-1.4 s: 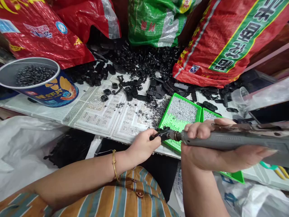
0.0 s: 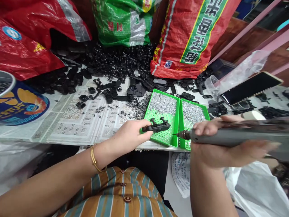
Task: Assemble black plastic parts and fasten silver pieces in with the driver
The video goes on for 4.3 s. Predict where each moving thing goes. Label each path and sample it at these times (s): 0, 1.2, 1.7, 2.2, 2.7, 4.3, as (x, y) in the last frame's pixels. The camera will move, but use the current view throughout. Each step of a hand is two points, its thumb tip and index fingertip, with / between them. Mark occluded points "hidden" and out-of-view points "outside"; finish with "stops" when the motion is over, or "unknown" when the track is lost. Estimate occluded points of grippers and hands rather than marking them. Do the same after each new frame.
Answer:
grey electric screwdriver: (242, 134) (228, 134) (200, 121) (193, 120) (189, 127) hidden
black plastic assembly: (157, 126) (147, 127) (143, 128) (143, 128) (142, 129) (104, 141)
left hand: (151, 131)/(151, 131) (141, 132)/(140, 135) (141, 132)/(141, 134) (142, 131)/(141, 134) (143, 131)/(143, 134) (99, 143)/(114, 134)
right hand: (286, 145)/(226, 117) (242, 136)/(207, 121) (228, 122)/(184, 109) (208, 119)/(172, 108) (190, 128)/(165, 121) unknown

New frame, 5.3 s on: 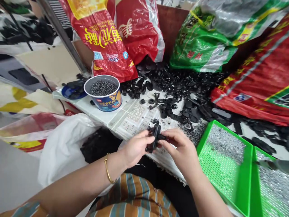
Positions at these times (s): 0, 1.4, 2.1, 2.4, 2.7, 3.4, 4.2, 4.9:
black plastic assembly: (154, 137) (160, 143) (158, 147) (161, 146) (164, 147) (173, 151) (216, 185) outside
left hand: (156, 137)/(159, 133) (165, 143)/(165, 141) (163, 142)/(164, 144) (163, 140)/(164, 146) (166, 141)/(166, 146) (178, 147)/(175, 152) (222, 181)/(217, 183) outside
right hand: (162, 142)/(162, 136) (166, 149)/(168, 144) (168, 154)/(164, 138) (165, 152)/(170, 145) (168, 150)/(172, 147) (203, 164)/(208, 155) unknown

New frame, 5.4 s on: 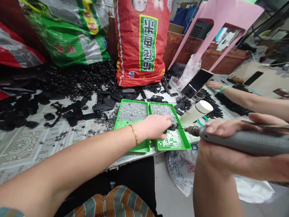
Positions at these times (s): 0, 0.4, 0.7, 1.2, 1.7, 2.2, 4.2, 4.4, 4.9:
grey electric screwdriver: (246, 140) (217, 138) (203, 133) (202, 135) (183, 130) (182, 130) hidden hidden (154, 102)
black plastic assembly: (171, 127) (136, 133) (127, 143) (127, 144) (126, 145) (126, 145) hidden hidden hidden
left hand: (166, 136)/(167, 130) (140, 128)/(139, 131) (128, 137)/(131, 139) (128, 138)/(129, 142) (128, 138)/(129, 143) (129, 138)/(130, 143) (12, 149)/(28, 148) (75, 94)/(80, 92) (61, 78)/(60, 78)
right hand: outside/(244, 116) (207, 141)/(185, 126) (192, 135)/(178, 125) (230, 144)/(188, 122) (196, 139)/(156, 118) (193, 141)/(156, 119) unknown

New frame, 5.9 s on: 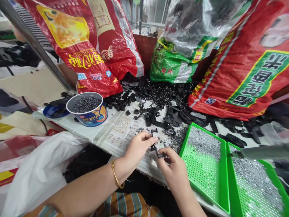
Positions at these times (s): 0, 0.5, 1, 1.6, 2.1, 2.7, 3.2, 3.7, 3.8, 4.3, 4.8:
black plastic frame with knobbed arms: (158, 151) (150, 147) (148, 148) (132, 140) (131, 144) (136, 147) (145, 150) (144, 153) (145, 155) (146, 156) (144, 155)
left hand: (157, 138)/(153, 141) (155, 139)/(148, 142) (153, 140)/(147, 142) (134, 134)/(133, 135) (133, 138)/(132, 136) (140, 142)/(139, 140) (150, 145)/(148, 141) (150, 151)/(148, 146) (150, 150)/(149, 147) (151, 152)/(148, 148) (149, 148)/(146, 147)
right hand: (159, 156)/(157, 154) (149, 158)/(164, 136) (148, 159)/(151, 147) (146, 138)/(146, 140) (152, 132)/(152, 131) (162, 136)/(162, 138) (155, 143)/(158, 140) (154, 149)/(156, 145) (154, 148)/(157, 145) (153, 148)/(157, 146) (152, 149)/(157, 149)

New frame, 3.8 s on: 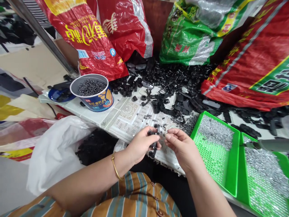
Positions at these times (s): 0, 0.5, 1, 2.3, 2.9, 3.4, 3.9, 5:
black plastic frame with knobbed arms: (154, 141) (156, 142) (153, 141) (147, 132) (149, 132) (149, 135) (150, 132) (151, 136)
left hand: (160, 137)/(158, 133) (161, 139)/(158, 135) (159, 134)/(156, 133) (151, 133)/(152, 133) (154, 136)/(154, 133) (155, 136)/(155, 134) (154, 133)/(156, 133) (156, 139)/(156, 135)
right hand: (165, 135)/(168, 132) (164, 134)/(167, 133) (163, 135)/(166, 136) (163, 134)/(162, 133) (159, 137)/(159, 136) (158, 136)/(158, 140) (156, 136)/(158, 142) (160, 137)/(160, 137)

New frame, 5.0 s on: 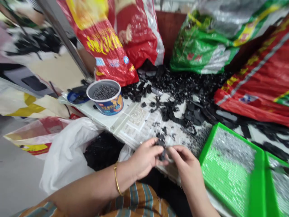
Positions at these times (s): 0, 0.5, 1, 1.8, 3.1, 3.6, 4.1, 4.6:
black plastic frame with knobbed arms: (161, 146) hidden hidden (183, 159) (175, 162) (176, 162) (172, 156) (171, 155)
black plastic cover piece: hidden hidden hidden (167, 146) (165, 156) (167, 152) (165, 153) (165, 151)
left hand: (167, 150)/(166, 146) (163, 129)/(165, 129) (151, 86)/(149, 85) (170, 146)/(172, 143) (170, 151)/(170, 152) (171, 156)/(171, 147) (169, 146)/(171, 149) (170, 146)/(170, 147)

